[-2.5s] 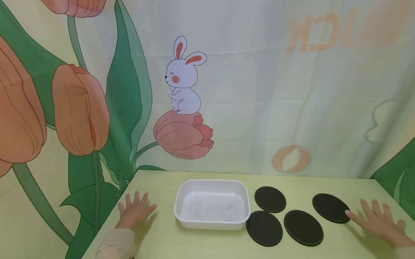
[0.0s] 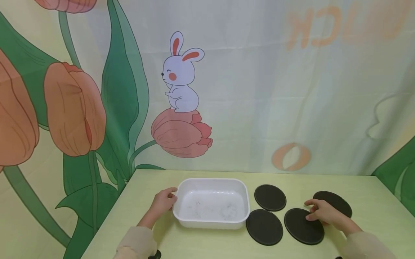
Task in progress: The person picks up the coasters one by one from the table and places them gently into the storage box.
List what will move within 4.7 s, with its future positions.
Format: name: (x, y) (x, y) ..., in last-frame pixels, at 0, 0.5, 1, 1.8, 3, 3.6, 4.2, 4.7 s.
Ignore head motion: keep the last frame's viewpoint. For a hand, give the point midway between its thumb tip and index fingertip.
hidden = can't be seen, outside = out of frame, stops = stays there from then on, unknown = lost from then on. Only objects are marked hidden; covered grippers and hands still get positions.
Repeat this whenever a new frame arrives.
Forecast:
round black coaster: (304, 226) (304, 227) (304, 227) (306, 225) (296, 211) (275, 199) (250, 196) (231, 196)
right hand: (297, 205) (299, 209) (300, 210) (304, 204) (299, 195) (282, 186) (259, 185) (241, 185)

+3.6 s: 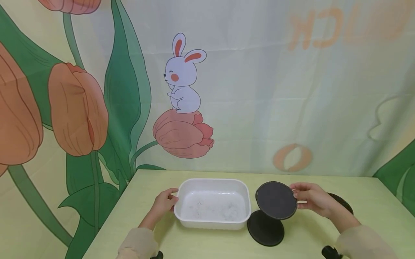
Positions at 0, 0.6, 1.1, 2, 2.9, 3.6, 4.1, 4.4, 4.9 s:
round black coaster: (276, 200) (251, 197) (232, 196) (210, 198) (211, 206) stops
right hand: (284, 187) (261, 186) (243, 185) (223, 190) (225, 195) (228, 190) (243, 185) (253, 189) (263, 201)

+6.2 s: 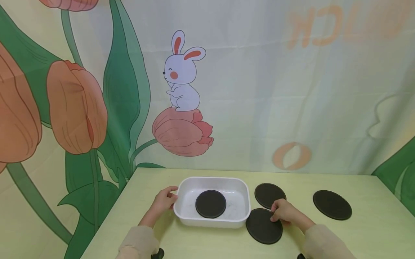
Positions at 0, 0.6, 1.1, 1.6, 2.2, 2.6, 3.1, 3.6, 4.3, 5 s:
round black coaster: (264, 226) (265, 227) (265, 227) (264, 229) (267, 227) (274, 223) (254, 206) (227, 192) (210, 196) (211, 201)
right hand: (267, 210) (268, 211) (268, 210) (268, 213) (272, 209) (279, 204) (262, 191) (239, 184) (223, 188) (223, 193)

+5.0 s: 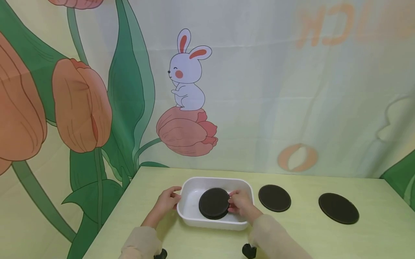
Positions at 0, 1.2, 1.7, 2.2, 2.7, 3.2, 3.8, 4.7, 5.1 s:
round black coaster: (275, 198) (275, 198) (275, 198) (275, 198) (275, 198) (275, 198) (277, 197) (279, 206) (279, 206)
right hand: (227, 194) (228, 189) (240, 174) (260, 174) (274, 178) (279, 184) (277, 188) (279, 197) (279, 197)

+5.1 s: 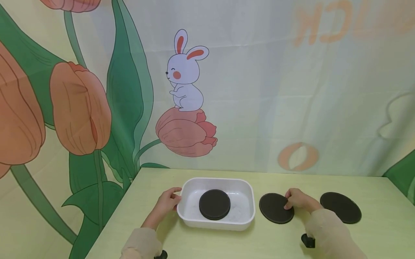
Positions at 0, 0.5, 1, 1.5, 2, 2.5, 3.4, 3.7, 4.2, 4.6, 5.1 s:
round black coaster: (277, 208) (278, 207) (281, 205) (278, 190) (256, 185) (233, 189) (216, 197) (215, 200) stops
right hand: (280, 197) (282, 195) (286, 189) (283, 177) (264, 175) (243, 179) (228, 188) (227, 190) (228, 193) (228, 194) (229, 188)

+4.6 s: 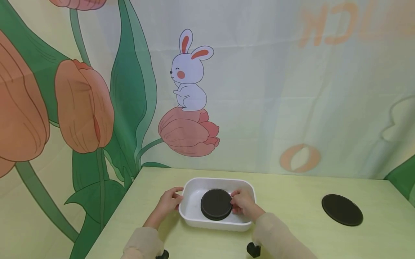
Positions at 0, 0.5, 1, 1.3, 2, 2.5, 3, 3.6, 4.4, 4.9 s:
round black coaster: (342, 210) (342, 210) (342, 210) (342, 210) (342, 210) (342, 210) (342, 210) (339, 215) (335, 222) (334, 225)
right hand: (229, 194) (230, 189) (243, 179) (261, 177) (296, 178) (312, 184) (324, 189) unknown

